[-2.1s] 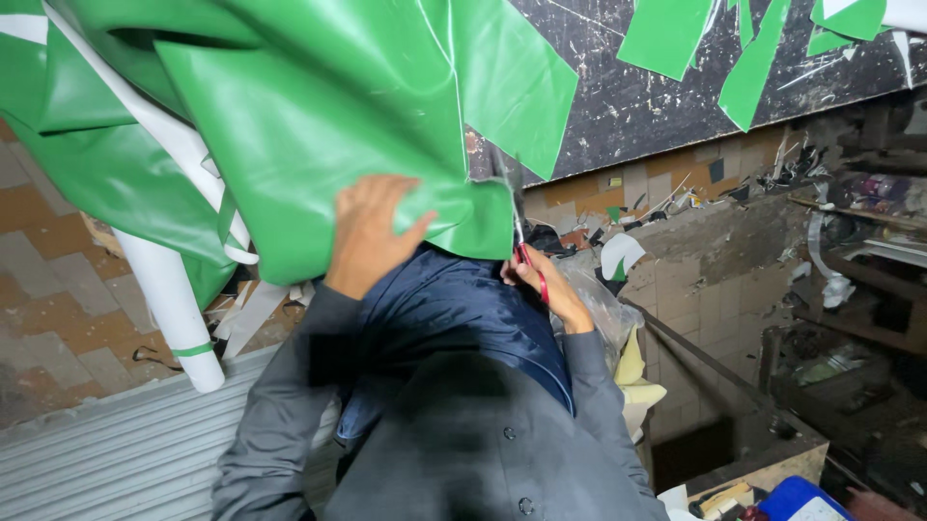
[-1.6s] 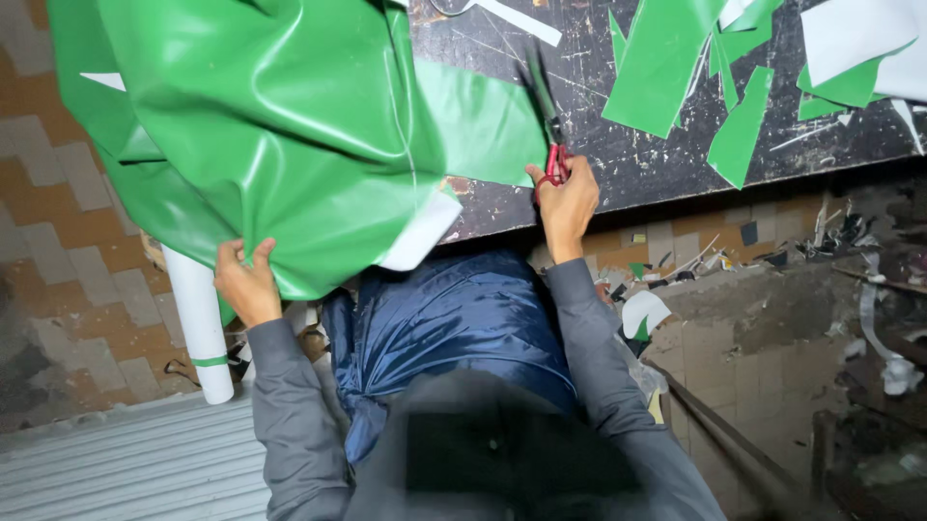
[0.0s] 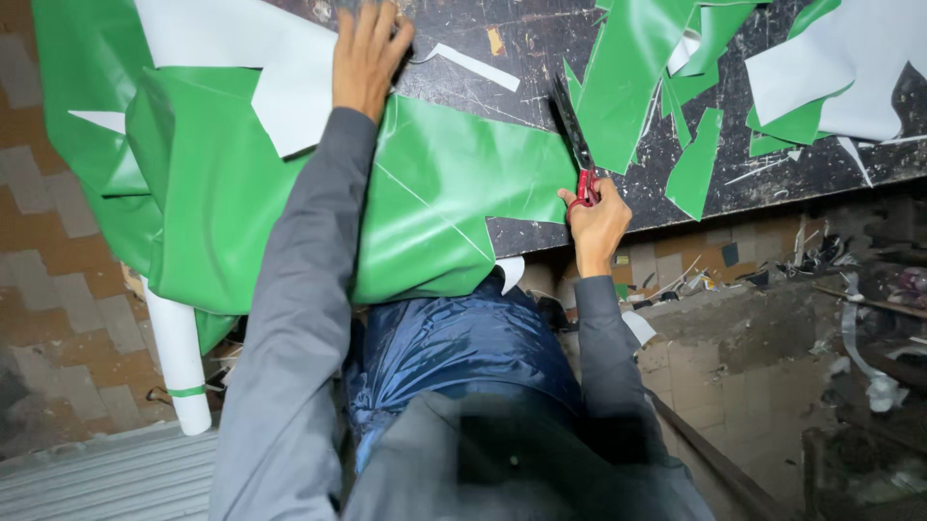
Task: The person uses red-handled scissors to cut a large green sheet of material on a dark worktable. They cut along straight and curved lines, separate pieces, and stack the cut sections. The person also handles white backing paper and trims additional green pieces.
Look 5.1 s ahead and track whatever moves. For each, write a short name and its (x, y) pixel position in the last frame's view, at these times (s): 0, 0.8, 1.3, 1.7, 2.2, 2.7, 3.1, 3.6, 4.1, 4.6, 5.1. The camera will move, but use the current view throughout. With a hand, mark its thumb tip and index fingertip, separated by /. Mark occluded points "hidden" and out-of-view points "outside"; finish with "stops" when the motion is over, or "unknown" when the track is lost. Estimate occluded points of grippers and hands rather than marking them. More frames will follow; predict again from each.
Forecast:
red-handled scissors: (581, 156) (600, 162) (543, 237) (571, 227) (606, 210) (559, 252) (553, 270) (537, 263) (545, 265) (536, 266) (529, 261)
large green sheet with white backing: (268, 181) (310, 187) (306, 186) (302, 185) (314, 194) (312, 197) (323, 202) (321, 207) stops
left hand: (385, 37)/outside (468, 215)/(455, 178) (467, 285)/(468, 221) (464, 282)/(462, 221) (474, 289)/(467, 224) (490, 269)/(487, 247) (479, 276)/(488, 256) stops
right hand: (558, 189)/(591, 193) (579, 197)/(596, 204) (536, 260)/(555, 261) (531, 255)/(550, 248) (565, 256)/(583, 247) (558, 288)/(588, 292) (570, 297)/(590, 309) (550, 294)/(564, 297) (559, 296)/(574, 300) (546, 298)/(563, 301) (537, 295)/(560, 293)

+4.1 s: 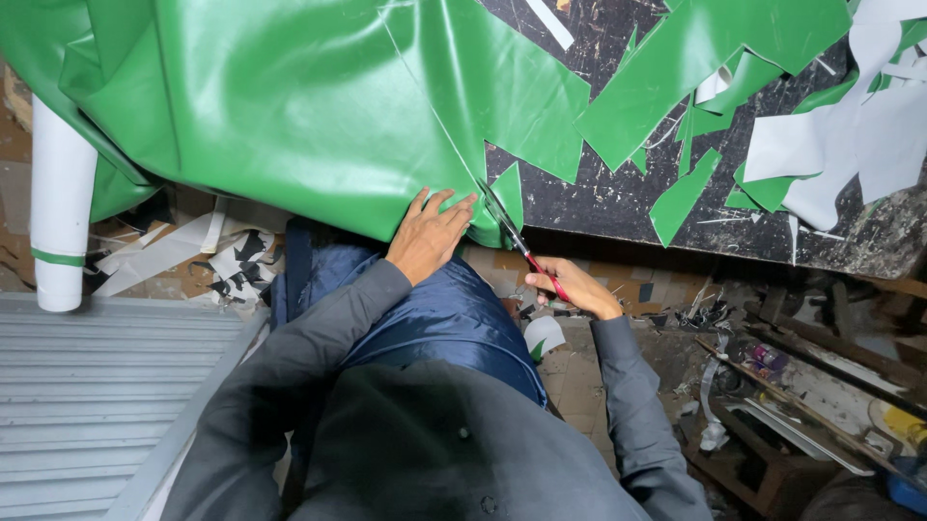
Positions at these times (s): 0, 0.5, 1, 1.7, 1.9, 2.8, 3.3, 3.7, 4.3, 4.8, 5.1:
red-handled scissors: (520, 243) (511, 242) (507, 234) (499, 205) (498, 204) (471, 148) (455, 120) (451, 112) (560, 176) outside outside
large green sheet with white backing: (304, 104) (302, 107) (301, 111) (299, 117) (297, 115) (297, 113) (294, 116) (289, 114) (254, 90) (287, 99) (287, 99)
left hand: (459, 232)/(468, 213) (459, 232)/(466, 214) (458, 234)/(466, 216) (460, 237)/(473, 217) (462, 240)/(475, 218) (468, 249)/(482, 230) (467, 252)/(482, 234) (467, 252)/(482, 236) (447, 234)/(459, 198) (535, 157)/(520, 97) (534, 148)/(516, 106)
right hand: (525, 278)/(536, 285) (511, 276)/(525, 283) (505, 270)/(525, 275) (499, 245)/(518, 253) (495, 242)/(523, 253) (470, 182)/(490, 207) (453, 156)/(478, 182) (448, 146)/(477, 171) (572, 213)/(575, 216) (619, 23)/outside outside

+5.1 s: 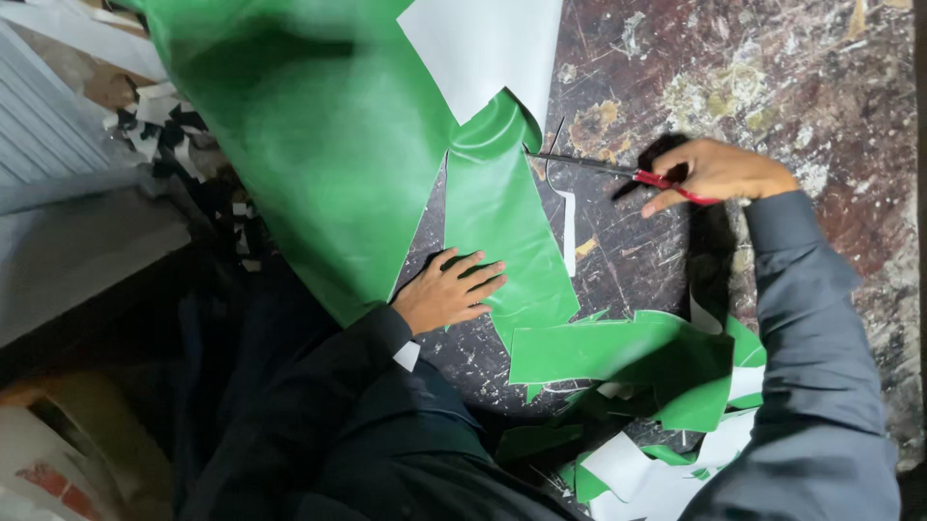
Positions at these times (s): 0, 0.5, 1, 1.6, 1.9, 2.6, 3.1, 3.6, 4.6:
red-handled scissors: (626, 171) (617, 130) (617, 113) (611, 140) (610, 128) (599, 121) (593, 133) (582, 175) (582, 141)
left hand: (486, 311)/(503, 275) (483, 313)/(499, 285) (484, 314)/(502, 287) (476, 309)/(491, 298) stops
right hand: (648, 213)/(668, 194) (648, 167)/(649, 138) (649, 143)/(650, 119) (644, 173)/(637, 147) (639, 162)/(634, 137) (636, 145)/(635, 110) (629, 157)/(633, 132) (610, 212)/(633, 193) (617, 173)/(623, 148)

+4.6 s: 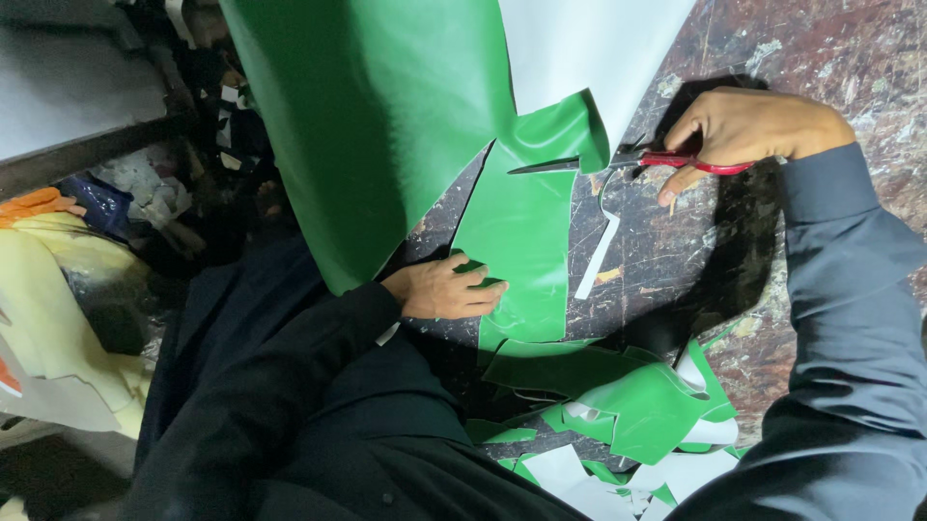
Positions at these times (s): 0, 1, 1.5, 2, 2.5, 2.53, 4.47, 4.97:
red-handled scissors: (634, 159) (575, 226) (579, 229) (585, 235) (548, 349) (541, 351) (596, 327) (596, 327)
large green sheet with white backing: (391, 104) (391, 104) (391, 104) (391, 104) (391, 104) (391, 104) outside outside
notched green piece with white backing: hidden (517, 252) (523, 240) (525, 234) (510, 238) (509, 234) (451, 342) (410, 365)
left hand: (475, 300)/(487, 294) (479, 304)/(493, 299) (479, 300)/(499, 297) (480, 301)/(504, 297) (522, 214)/(548, 167) (518, 212)/(547, 162) unknown
right hand: (662, 208)/(673, 179) (566, 273)/(599, 264) (558, 277)/(604, 264) (579, 282)/(598, 283) (524, 349)/(521, 381) (516, 351)/(512, 382) (448, 398)/(463, 396) (397, 420)/(413, 420)

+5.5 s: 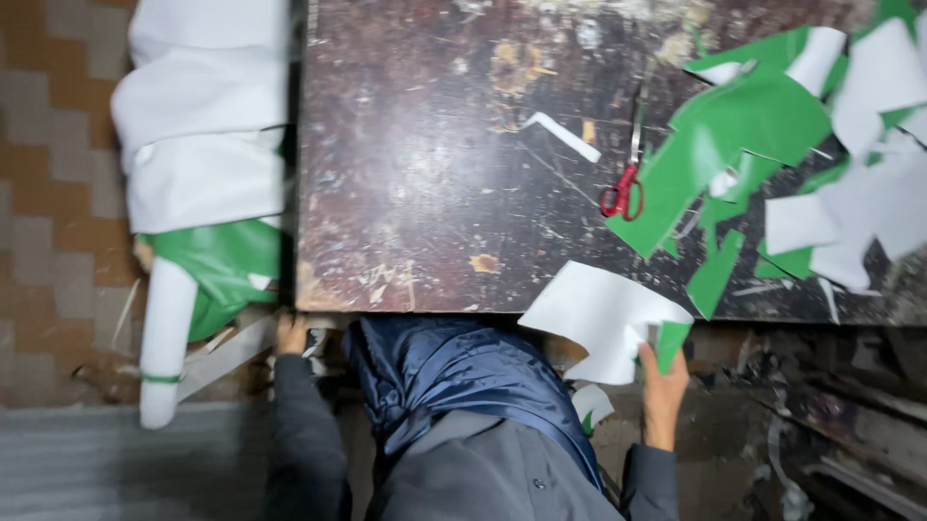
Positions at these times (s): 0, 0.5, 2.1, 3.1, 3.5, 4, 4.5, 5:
red-handled scissors: (632, 162) (632, 162) (632, 162) (632, 162) (624, 165) (618, 213) (600, 197) (607, 182)
notched green piece with white backing: (605, 318) (473, 265) (459, 207) stops
L-shaped green piece: (702, 145) (702, 145) (531, 235) (518, 155) (513, 135) (538, 136) (548, 145) (552, 145)
left hand: (304, 283)/(295, 275) (426, 269)/(369, 212) (441, 246)/(431, 242) (552, 87)/(564, 34) (541, 226)/(547, 191) (561, 216)/(561, 196) (553, 223)/(554, 204) (557, 229)/(559, 211)
right hand: (641, 344)/(651, 331) (574, 277)/(564, 248) (611, 224)/(636, 190) (588, 272)/(593, 243) (599, 195)/(618, 189) (606, 240)/(604, 249) (598, 228)/(594, 239) (599, 202)/(601, 222)

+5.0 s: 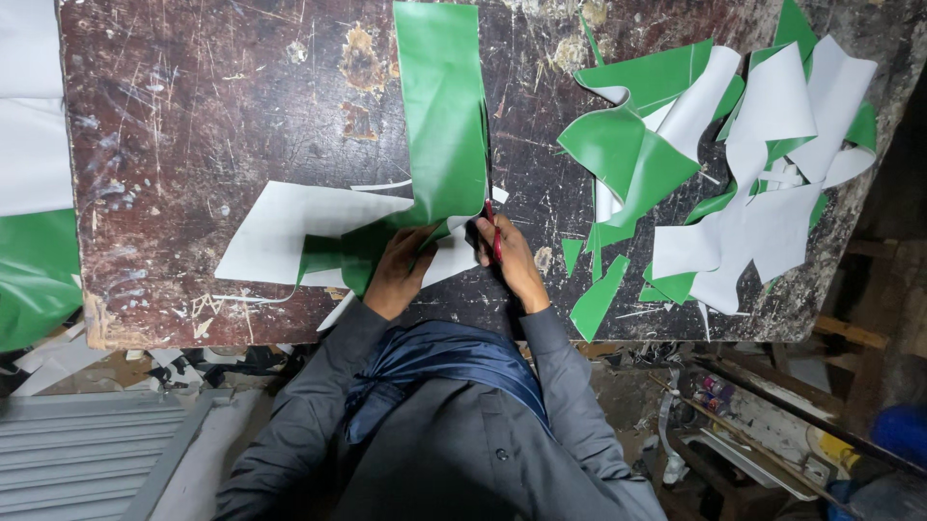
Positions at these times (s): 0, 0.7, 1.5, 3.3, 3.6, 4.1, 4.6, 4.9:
red-handled scissors: (490, 200) (488, 200) (485, 177) (570, 319) (570, 307) (622, 274) stops
L-shaped green piece: (443, 145) (443, 144) (441, 152) (434, 119) (364, 134) (368, 140) (363, 150) (363, 150)
long green strip with white backing: (637, 137) (637, 137) (637, 137) (637, 137) (637, 137) (633, 150) (543, 166) (510, 154)
left hand: (432, 250)/(436, 229) (428, 252)/(433, 227) (421, 262)/(428, 243) (423, 60)/outside (378, 112)/(324, 59) (432, 208)/(426, 154) (440, 209)/(439, 188) (371, 221)/(354, 204)
right hand: (481, 220)/(485, 240) (481, 217)/(477, 238) (479, 192)/(473, 214) (539, 328)/(536, 340) (525, 322)/(540, 341) (577, 226)/(612, 209) (503, 286)/(511, 268) (505, 280)/(515, 261)

